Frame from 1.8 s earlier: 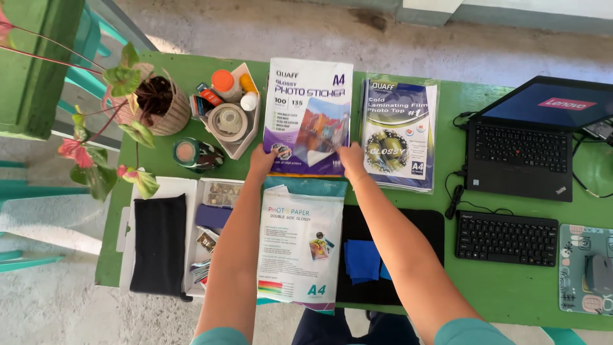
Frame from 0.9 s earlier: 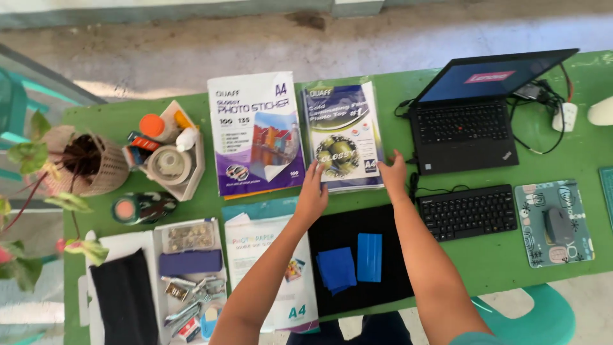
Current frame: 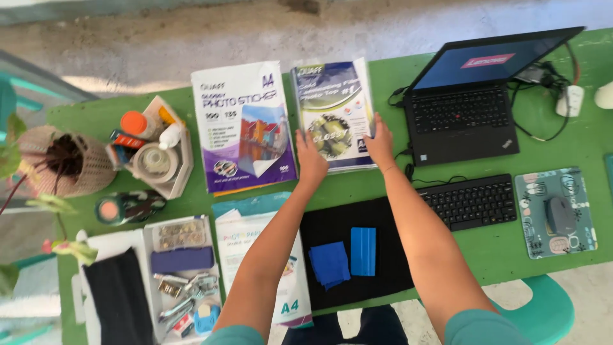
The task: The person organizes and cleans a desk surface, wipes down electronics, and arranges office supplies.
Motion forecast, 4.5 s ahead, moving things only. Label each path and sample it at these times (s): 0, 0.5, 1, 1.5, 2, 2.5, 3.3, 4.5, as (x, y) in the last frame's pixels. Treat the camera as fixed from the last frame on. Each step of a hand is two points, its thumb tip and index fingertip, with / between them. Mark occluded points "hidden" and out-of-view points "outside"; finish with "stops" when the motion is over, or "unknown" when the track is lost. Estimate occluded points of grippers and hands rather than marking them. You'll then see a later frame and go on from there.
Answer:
cold laminating film pack: (334, 115) (345, 127) stops
white and teal photo paper pack: (261, 262) (261, 262) (261, 262) (262, 271) (265, 265) (279, 264) stops
left hand: (316, 157)/(305, 131) (236, 197)/(221, 178) (225, 232)/(213, 215) (290, 338)/(271, 312) (291, 327)/(279, 305) outside/(346, 323) outside outside
right hand: (360, 137)/(375, 113) (287, 181)/(290, 155) (282, 209)/(286, 182) (289, 318)/(269, 285) (295, 299)/(279, 275) (398, 331)/(398, 307) outside outside

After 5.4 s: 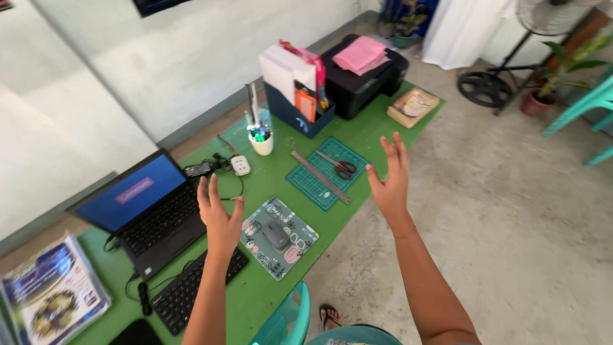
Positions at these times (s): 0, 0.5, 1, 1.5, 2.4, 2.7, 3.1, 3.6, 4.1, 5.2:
left hand: (241, 198)/(213, 176) (194, 229)/(156, 211) (115, 292)/(62, 286) outside outside outside outside (119, 301)/(68, 289) (130, 294)/(80, 281) (127, 296)/(76, 283)
right hand: (370, 166)/(381, 140) (325, 166)/(330, 138) (262, 185)/(258, 156) (179, 225)/(162, 198) outside (62, 316)/(26, 294) (198, 236)/(182, 208) (282, 211)/(280, 183) (287, 206)/(285, 178) (284, 205)/(284, 177)

